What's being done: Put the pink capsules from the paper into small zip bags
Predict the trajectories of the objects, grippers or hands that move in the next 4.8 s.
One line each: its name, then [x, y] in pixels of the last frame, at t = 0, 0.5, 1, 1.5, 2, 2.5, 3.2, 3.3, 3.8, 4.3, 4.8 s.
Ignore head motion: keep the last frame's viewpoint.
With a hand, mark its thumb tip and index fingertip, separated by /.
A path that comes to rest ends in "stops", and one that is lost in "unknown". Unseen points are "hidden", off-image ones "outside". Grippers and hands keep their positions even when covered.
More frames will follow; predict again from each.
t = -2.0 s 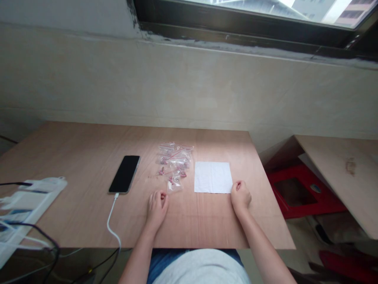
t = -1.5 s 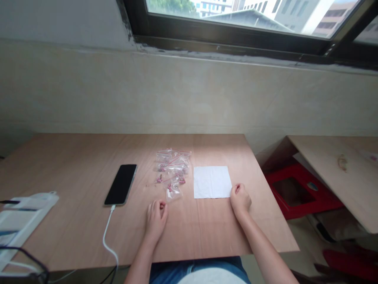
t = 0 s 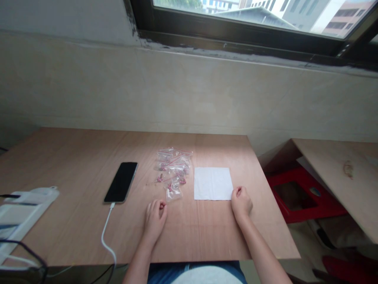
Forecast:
small clear zip bag: [174, 193] [174, 193] [174, 193] [174, 193] [174, 193] [174, 198] [175, 204] [175, 205] [176, 211] stops
left hand: [166, 207]/[166, 207] [166, 207]/[167, 207] [166, 207]/[167, 208] [165, 205]/[165, 206] [169, 182]/[169, 179] unknown

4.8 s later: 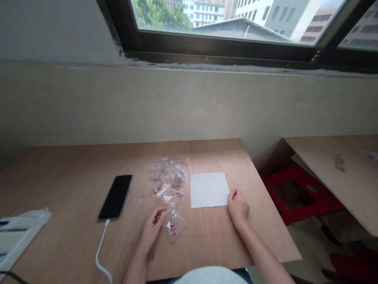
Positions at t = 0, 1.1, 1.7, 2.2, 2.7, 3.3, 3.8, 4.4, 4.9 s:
small clear zip bag: [174, 223] [168, 209] [169, 203] [170, 204] [170, 208] [186, 231] [188, 227] [184, 234] [185, 235]
left hand: [165, 214]/[167, 209] [158, 212]/[160, 211] [162, 198]/[162, 196] [164, 198]/[164, 197] [167, 204]/[168, 204] [188, 237]/[183, 244] [190, 232]/[185, 240] [185, 228]/[178, 236] [183, 232]/[188, 219]

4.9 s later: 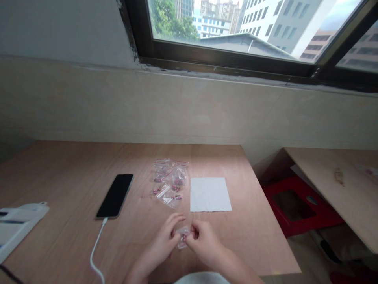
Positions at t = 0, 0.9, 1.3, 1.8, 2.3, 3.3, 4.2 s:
small clear zip bag: [184, 237] [190, 209] [194, 198] [194, 197] [196, 196] [199, 194] [199, 195]
left hand: [181, 234]/[187, 221] [184, 215]/[186, 200] [189, 203]/[188, 192] [191, 204]/[189, 191] [193, 195]/[191, 188] [199, 192]/[195, 184] [195, 193]/[193, 187]
right hand: [191, 236]/[192, 239] [196, 204]/[198, 208] [203, 199]/[202, 201] [204, 195]/[205, 202] [206, 194]/[205, 200] [207, 193]/[206, 200] [206, 193]/[204, 197]

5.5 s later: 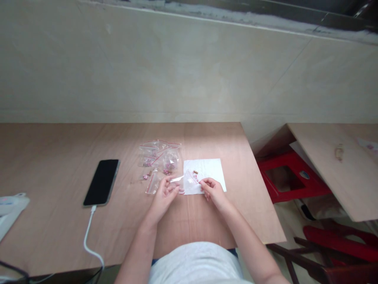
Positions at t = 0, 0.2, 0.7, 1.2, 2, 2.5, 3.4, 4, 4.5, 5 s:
small clear zip bag: [189, 183] [185, 190] [179, 214] [182, 219] [181, 222] [184, 221] [218, 151] stops
small clear zip bag: [157, 183] [157, 183] [157, 183] [157, 183] [157, 183] [157, 183] [159, 185] [177, 216] [182, 218] [182, 216]
left hand: [180, 187]/[175, 178] [182, 199]/[175, 190] [175, 204]/[177, 201] [183, 208]/[184, 211] [176, 209]/[176, 212] [177, 208]/[175, 215] [154, 191]/[149, 185] [176, 216]/[179, 220] [184, 220]/[186, 224] [178, 213]/[175, 221]
right hand: [201, 182]/[200, 185] [197, 188]/[198, 191] [190, 205]/[192, 208] [185, 207]/[188, 209] [186, 206]/[190, 206] [192, 205]/[197, 207] unknown

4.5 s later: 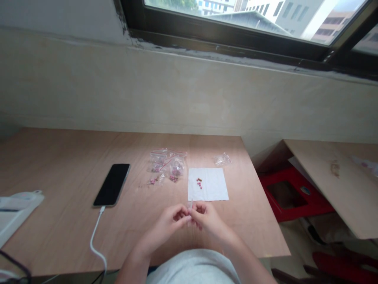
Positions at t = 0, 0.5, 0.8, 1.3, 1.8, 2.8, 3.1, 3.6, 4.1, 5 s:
small clear zip bag: [191, 215] [189, 215] [187, 213] [189, 208] [194, 206] [193, 190] [194, 189] [196, 187] stops
left hand: [193, 217]/[194, 221] [186, 212]/[183, 220] [184, 213]/[181, 214] [185, 210]/[190, 202] [189, 219]/[190, 194] [190, 194]/[186, 185] [191, 192]/[186, 182] [192, 186]/[187, 178] [192, 185]/[188, 178] [191, 186]/[189, 176]
right hand: [188, 209]/[194, 219] [190, 213]/[195, 219] [191, 214]/[194, 218] [190, 213]/[191, 216] [199, 207]/[195, 209] [203, 188]/[203, 191] [204, 187]/[204, 191] [204, 186]/[204, 191] [203, 192]/[204, 191] [205, 186]/[204, 190]

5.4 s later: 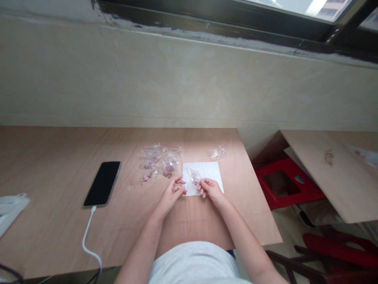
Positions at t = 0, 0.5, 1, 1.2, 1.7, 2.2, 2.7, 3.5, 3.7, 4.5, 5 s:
small clear zip bag: [193, 180] [192, 182] [189, 182] [189, 182] [189, 190] [188, 199] [186, 211] [187, 214] [186, 212] [189, 210] [189, 208]
left hand: [185, 186]/[183, 177] [180, 186]/[181, 184] [179, 186]/[180, 186] [180, 190]/[180, 192] [182, 202]/[183, 204] [177, 196]/[181, 197] [184, 209]/[182, 209] [183, 199]/[185, 203] [185, 200]/[186, 205] [186, 202]/[187, 209] [183, 201]/[183, 206]
right hand: [200, 181]/[199, 186] [204, 183]/[202, 185] [200, 185]/[199, 188] [200, 186]/[200, 186] [203, 181]/[198, 186] [195, 185]/[195, 189] [189, 191]/[191, 198] [190, 197]/[193, 199] [186, 200]/[189, 200] [186, 201]/[190, 200] [192, 195]/[197, 197]

